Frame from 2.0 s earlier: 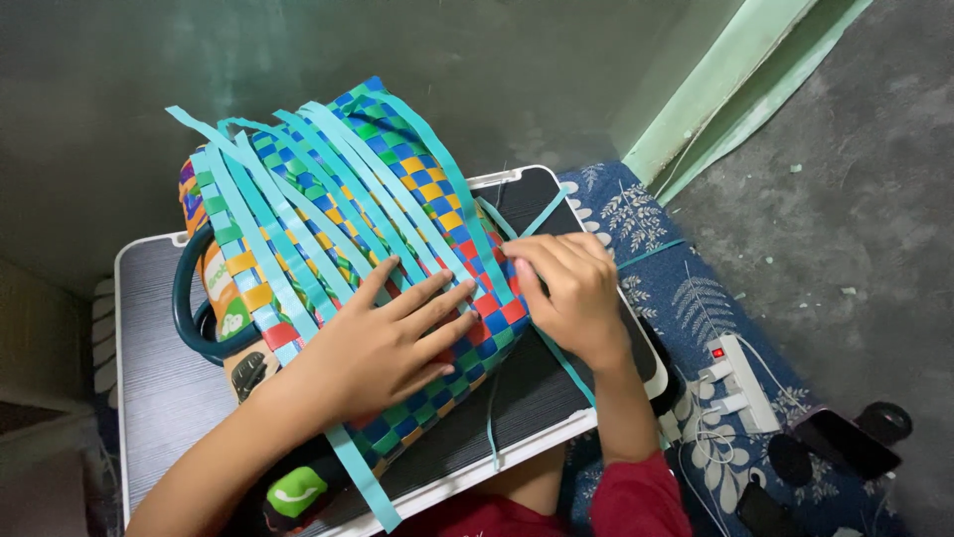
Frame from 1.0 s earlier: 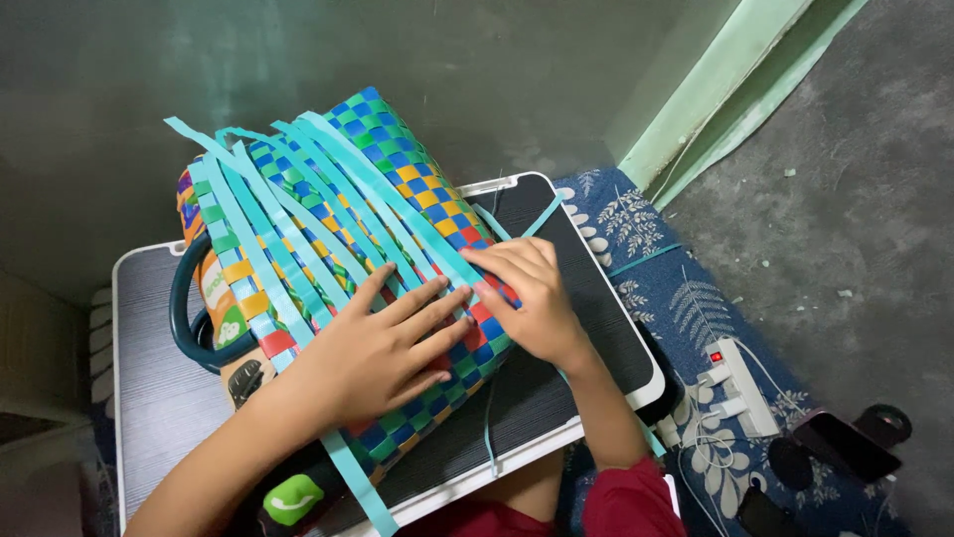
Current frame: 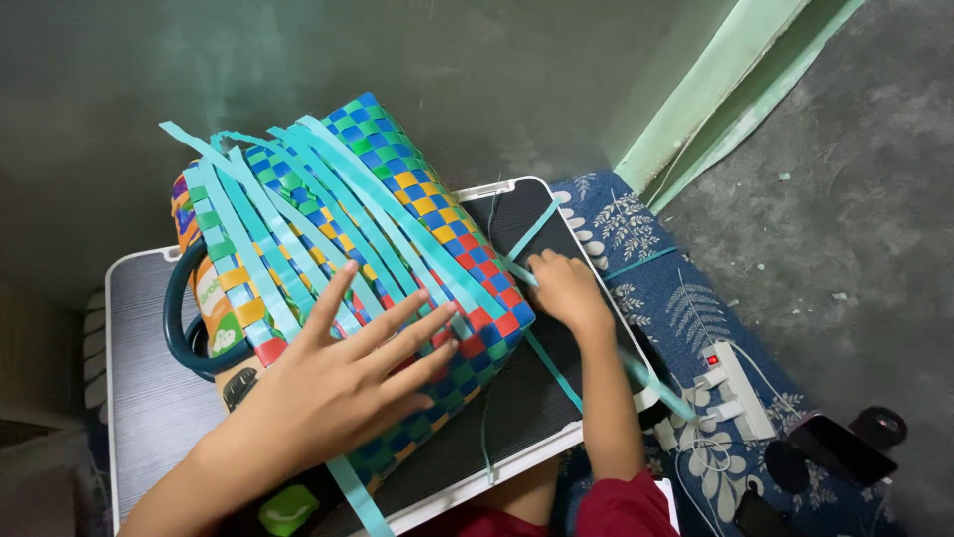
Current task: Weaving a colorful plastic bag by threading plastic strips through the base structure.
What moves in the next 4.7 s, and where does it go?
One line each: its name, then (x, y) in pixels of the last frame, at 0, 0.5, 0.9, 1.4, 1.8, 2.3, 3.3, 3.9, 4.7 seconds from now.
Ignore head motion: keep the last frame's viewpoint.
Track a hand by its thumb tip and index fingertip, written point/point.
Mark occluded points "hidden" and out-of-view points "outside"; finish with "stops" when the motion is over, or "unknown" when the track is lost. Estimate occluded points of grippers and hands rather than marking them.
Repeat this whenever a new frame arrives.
light turquoise plastic strip: (574, 312) (627, 235) (622, 211) (708, 234) (695, 258) (639, 439) (504, 528) (456, 464) (451, 498)
left hand: (432, 394)/(444, 349) (406, 373)/(404, 337) (388, 372)/(403, 341) (392, 375)/(405, 340) (375, 359)/(417, 335) (399, 336)/(404, 332) (425, 360)/(427, 349) (348, 405)/(324, 412) (345, 428)/(329, 415)
right hand: (540, 284)/(537, 273) (568, 225)/(560, 239) (582, 217)/(586, 235) (710, 221)/(723, 206) (710, 298)/(713, 261) (715, 459)/(692, 440) (453, 390)/(436, 385) (471, 407)/(467, 405) (433, 444)/(432, 430)

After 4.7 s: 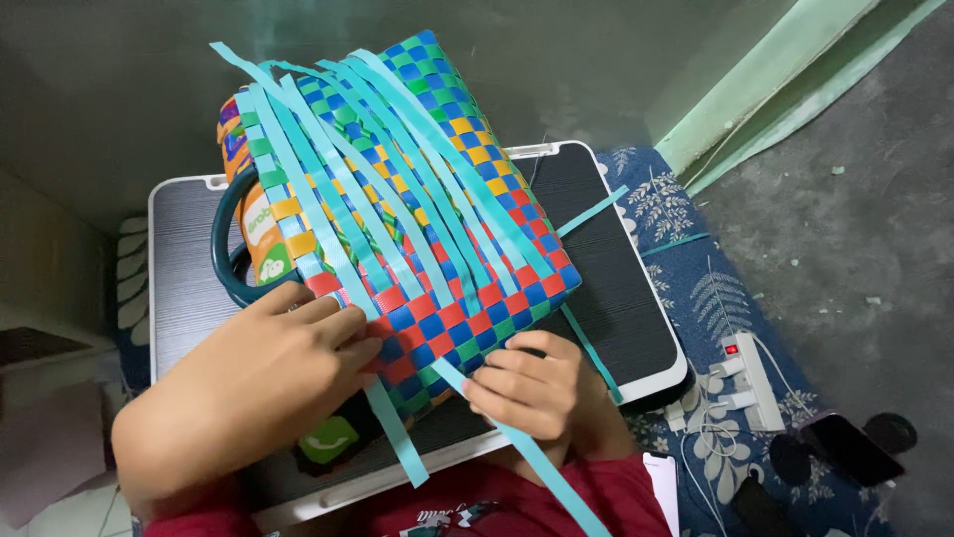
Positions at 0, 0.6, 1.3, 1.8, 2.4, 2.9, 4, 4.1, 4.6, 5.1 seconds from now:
light turquoise plastic strip: (534, 455) (616, 407) (661, 379) (653, 381) (647, 380) (666, 365) (650, 363) (649, 359) (631, 332) (601, 289)
left hand: (376, 376)/(360, 362) (403, 368)/(411, 326) (409, 365)/(404, 318) (412, 364)/(381, 352) (406, 366)/(384, 347) (426, 375)/(397, 333) (414, 377)/(404, 323) (413, 374)/(403, 325) (415, 374)/(411, 320) (425, 368)/(412, 318)
right hand: (467, 402)/(465, 388) (590, 339)/(575, 329) (598, 276)/(585, 278) (594, 280)/(586, 285) (603, 293)/(582, 286) (587, 283)/(591, 281) (575, 269)/(569, 264) (586, 291)/(581, 268) (596, 311)/(608, 290) (576, 278)/(582, 254)

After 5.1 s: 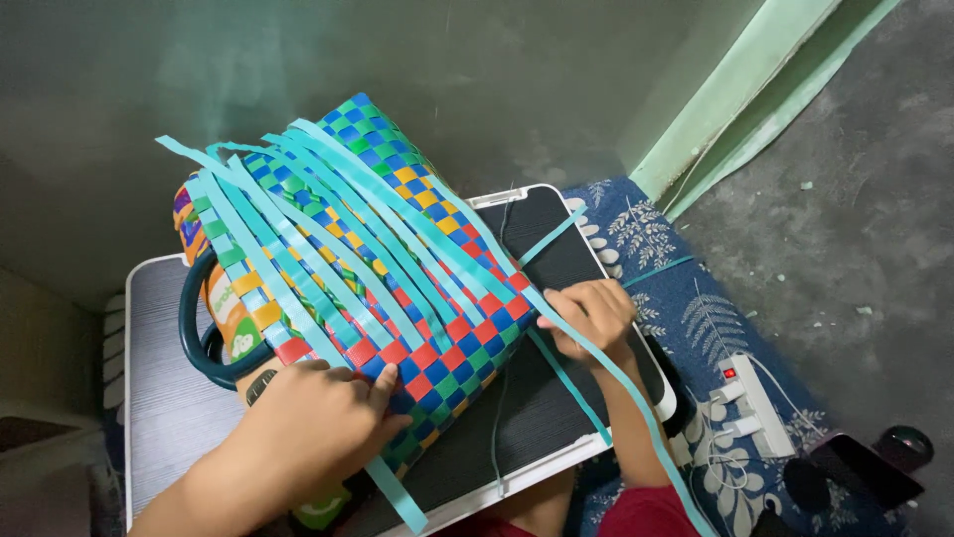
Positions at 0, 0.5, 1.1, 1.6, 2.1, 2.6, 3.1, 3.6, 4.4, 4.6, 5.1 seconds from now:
light turquoise plastic strip: (566, 328) (516, 273) (493, 248) (482, 216) (468, 215) (462, 200) (461, 189) (453, 189) (429, 177) (422, 165) (419, 163)
left hand: (402, 423)/(387, 372) (404, 428)/(392, 368) (393, 422)/(384, 369) (398, 423)/(383, 368) (402, 421)/(387, 367) (389, 422)/(383, 367) (389, 418)/(381, 366) (390, 416)/(384, 365) (395, 420)/(388, 363) (396, 420)/(391, 359) (400, 445)/(393, 360)
right hand: (540, 320)/(546, 294) (540, 297)/(532, 300) (534, 292)/(527, 285) (534, 297)/(537, 295) (577, 286)/(571, 285) (591, 314)/(594, 304) (568, 309)/(561, 310) (567, 307)/(557, 305) (539, 281)/(535, 281) (528, 275)/(531, 273) (524, 268)/(529, 270)

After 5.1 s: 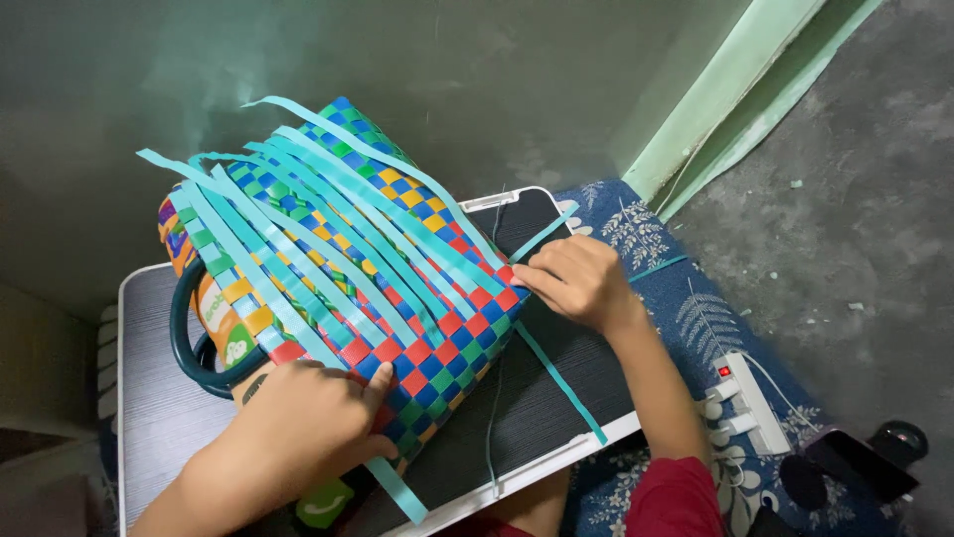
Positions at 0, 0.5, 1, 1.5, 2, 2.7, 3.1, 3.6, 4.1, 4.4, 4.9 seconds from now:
teal plastic strip: (558, 379) (558, 379) (558, 379) (558, 379) (569, 343) (598, 131) (491, 197) (460, 174) (404, 201) (418, 184) (475, 162)
left hand: (393, 449)/(386, 365) (400, 464)/(374, 376) (402, 482)/(378, 368) (396, 437)/(375, 376) (387, 438)/(391, 369) (387, 417)/(390, 385) (390, 413)/(394, 374) (389, 405)/(390, 365) (376, 475)/(392, 414) outside/(361, 522) outside/(393, 530)
right hand: (513, 271)/(519, 273) (514, 276)/(519, 273) (514, 268)/(519, 272) (540, 379)/(543, 347) (585, 359)/(579, 327) (690, 222)/(677, 202) (584, 238)/(587, 221) (584, 253)/(584, 220) (560, 227)/(561, 200) (581, 209)/(576, 195) (586, 216)/(565, 186)

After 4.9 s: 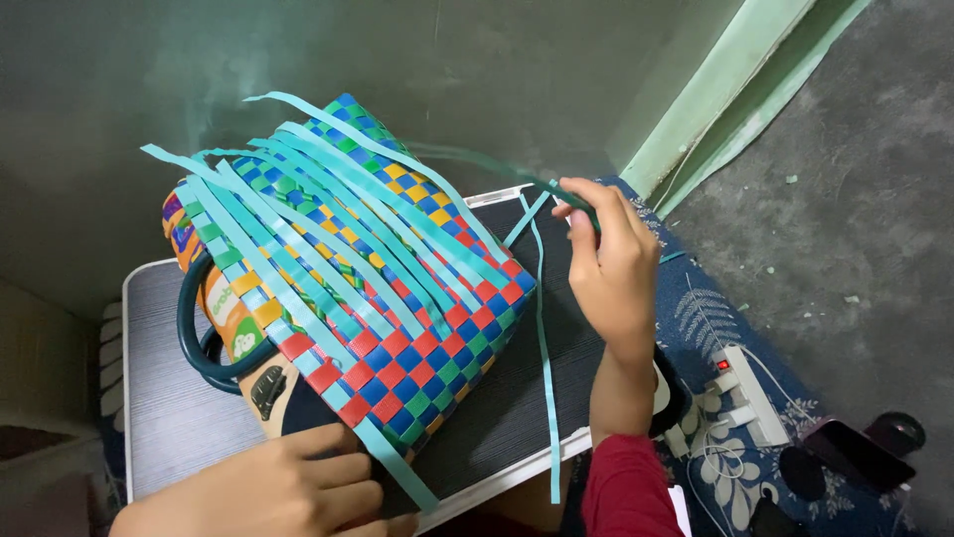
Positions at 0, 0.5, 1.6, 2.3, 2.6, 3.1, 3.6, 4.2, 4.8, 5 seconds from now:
teal plastic strip: (477, 160) (457, 113) (371, 291) (394, 198) (396, 187) (426, 168) (637, 215) (673, 242) (601, 437) (564, 448)
left hand: (376, 533)/(398, 524) (373, 527)/(408, 526) (349, 280)/(348, 258) (230, 266)/(217, 241) (206, 274)/(209, 253) (234, 295)/(268, 273) (393, 345)/(402, 336) (437, 381)/(446, 390) (316, 342)/(331, 311) (325, 370)/(304, 329)
right hand: (584, 213)/(564, 184) (560, 222)/(557, 200) (491, 303)/(489, 285) (528, 263)/(582, 195) (534, 268)/(585, 199) (514, 286)/(558, 202) (566, 243)/(696, 220) (634, 175)/(619, 163) (509, 404)/(488, 387) (487, 421)/(466, 399)

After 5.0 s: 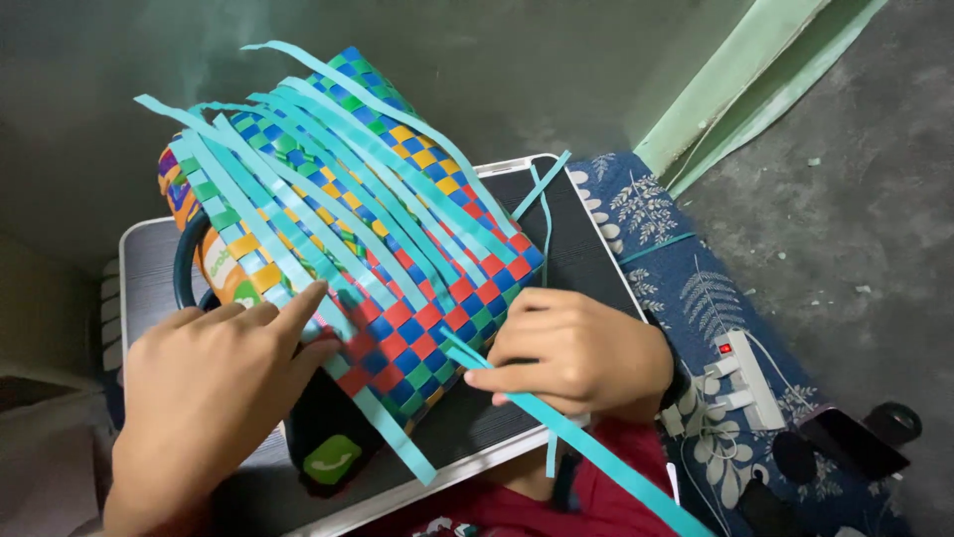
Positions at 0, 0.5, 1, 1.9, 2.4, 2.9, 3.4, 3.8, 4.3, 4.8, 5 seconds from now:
teal plastic strip: (581, 442) (584, 425) (583, 419) (532, 195) (415, 214) (281, 214) (405, 182) (482, 308) (526, 333) (562, 394) (563, 420)
left hand: (327, 340)/(305, 297) (332, 331)/(303, 290) (349, 332)/(305, 298) (406, 322)/(397, 292) (400, 311)/(391, 307) (348, 420)/(362, 390) (344, 320)/(352, 381) (288, 225)/(306, 227) (363, 280)/(367, 275) (429, 325)/(424, 303) (428, 338)/(428, 298)
right hand: (494, 402)/(472, 378) (485, 354)/(465, 352) (478, 339)/(465, 336) (457, 375)/(437, 364) (439, 339)/(470, 334) (501, 286)/(496, 265) (598, 296)/(581, 278) (616, 350)/(587, 326) (673, 418)/(593, 365) (494, 386)/(458, 364) (500, 415)/(476, 386)

